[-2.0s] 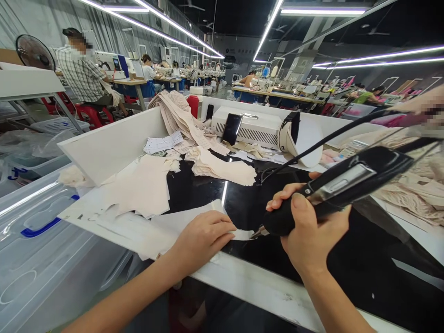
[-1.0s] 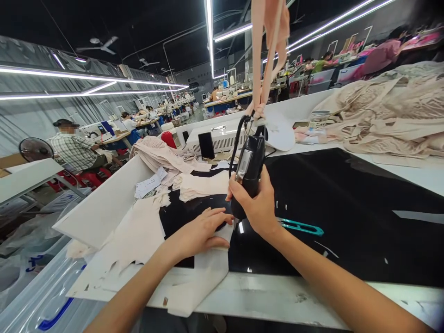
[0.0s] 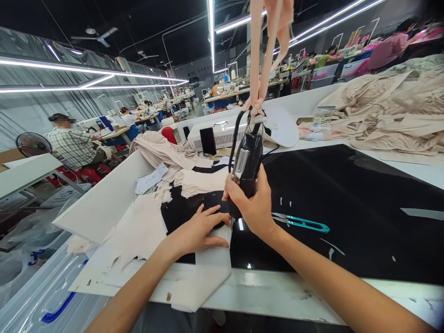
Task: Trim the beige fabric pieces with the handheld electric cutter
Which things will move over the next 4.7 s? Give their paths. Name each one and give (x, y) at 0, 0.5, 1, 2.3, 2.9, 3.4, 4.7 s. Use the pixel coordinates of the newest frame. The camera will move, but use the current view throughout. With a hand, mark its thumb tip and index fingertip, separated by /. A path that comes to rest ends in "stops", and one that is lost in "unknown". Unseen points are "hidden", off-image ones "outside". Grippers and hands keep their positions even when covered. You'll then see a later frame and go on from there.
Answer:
black handheld electric cutter: (246, 168) (247, 175) (248, 179) (275, 184) (274, 179) (241, 164) (250, 165)
beige fabric piece: (208, 264) (209, 267) (209, 266) (221, 260) (222, 263) stops
left hand: (228, 247)/(230, 230) (229, 248)/(233, 229) (228, 248)/(231, 225) (222, 228)/(228, 230) (222, 235)/(227, 236) stops
right hand: (223, 180)/(235, 175) (223, 187)/(236, 180) (224, 191)/(235, 184) (242, 196)/(256, 179) (239, 195)/(258, 176) (216, 174)/(233, 168) (221, 179)/(238, 171)

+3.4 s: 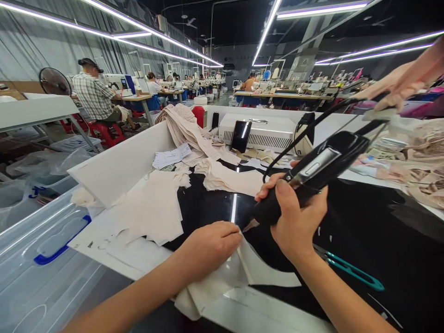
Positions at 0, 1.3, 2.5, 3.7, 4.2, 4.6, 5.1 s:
black handheld electric cutter: (312, 176) (317, 180) (316, 187) (328, 191) (380, 215) (378, 210) (354, 203)
beige fabric piece: (230, 270) (231, 270) (230, 266) (229, 265) (223, 254) stops
left hand: (235, 242)/(240, 243) (236, 242)/(239, 241) (241, 255)/(243, 252) (235, 254)/(243, 253) (257, 266)/(254, 269) (249, 272)/(255, 271) (246, 272)/(254, 271)
right hand: (274, 177)/(289, 175) (279, 185)/(298, 182) (291, 195)/(303, 194) (294, 199)/(316, 201) (332, 227)/(367, 210) (331, 219)/(366, 204) (317, 214)/(335, 209)

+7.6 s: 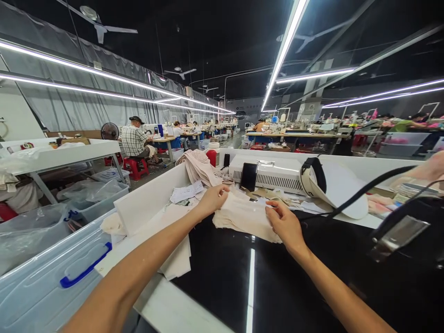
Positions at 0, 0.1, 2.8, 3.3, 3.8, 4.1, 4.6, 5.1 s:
black handheld electric cutter: (406, 242) (406, 242) hidden hidden hidden hidden hidden (377, 237)
beige fabric piece: hidden hidden (226, 327) (228, 321) (236, 290) (239, 289) (238, 292) (237, 286)
left hand: (225, 195)/(229, 193) (226, 196)/(229, 194) (264, 321)/(247, 281) (257, 278)/(248, 276) outside/(262, 322) outside/(265, 322) outside/(262, 323) outside/(260, 319)

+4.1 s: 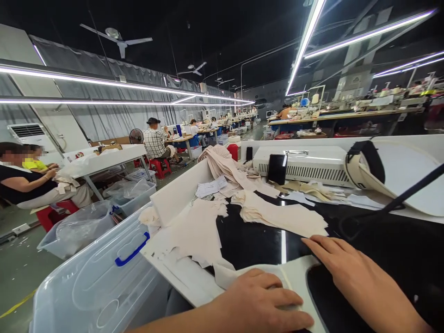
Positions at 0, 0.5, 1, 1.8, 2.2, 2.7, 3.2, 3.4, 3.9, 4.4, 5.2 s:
black handheld electric cutter: hidden hidden outside outside outside (424, 258) (405, 253) (426, 255) outside outside outside
beige fabric piece: (274, 282) (274, 285) (273, 279) (278, 278) (281, 278) (281, 277) (286, 286) (286, 286) (271, 275) stops
left hand: outside/(306, 321) outside/(303, 321) outside/(300, 316) outside (310, 329)/outside outside outside outside (303, 324)/outside (302, 311)/(306, 331) (312, 316)/(308, 319)

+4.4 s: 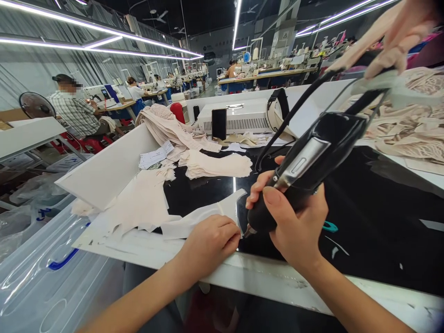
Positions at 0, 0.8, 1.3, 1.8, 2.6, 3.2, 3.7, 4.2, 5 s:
beige fabric piece: (208, 216) (208, 217) (205, 217) (202, 218) (200, 217) (199, 218) (200, 217) (200, 218) (201, 222)
left hand: (234, 230)/(236, 240) (240, 230)/(238, 233) (242, 236)/(245, 237) (246, 250)/(243, 235) (244, 247)/(240, 233) (241, 245)/(241, 238) (240, 246)/(241, 237) (241, 245)/(242, 238) (234, 242)/(240, 234)
right hand: (259, 183)/(276, 176) (259, 186)/(278, 176) (260, 185)/(280, 165) (258, 185)/(283, 163) (259, 183)/(283, 162) (258, 182)/(282, 163) (260, 178)/(284, 164) (256, 179)/(278, 170) (254, 186)/(278, 168)

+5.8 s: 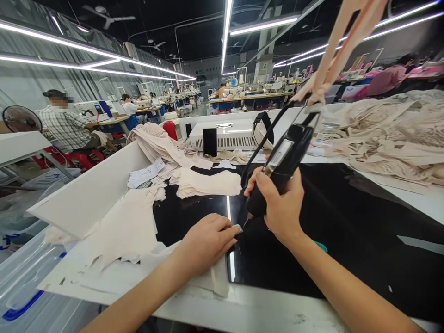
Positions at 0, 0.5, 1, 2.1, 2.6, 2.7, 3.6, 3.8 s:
black handheld electric cutter: (277, 166) (270, 166) (274, 168) (277, 170) (260, 172) (261, 171) (271, 177) (279, 176)
left hand: (235, 238)/(239, 231) (234, 239)/(235, 232) (233, 239)/(235, 234) (226, 245)/(229, 244) stops
right hand: (251, 171)/(264, 171) (244, 171)/(255, 169) (246, 173)/(258, 173) (248, 175)/(264, 173) (235, 177)/(250, 173) (236, 176)/(252, 173) (241, 182)/(258, 178) (248, 180)/(265, 176)

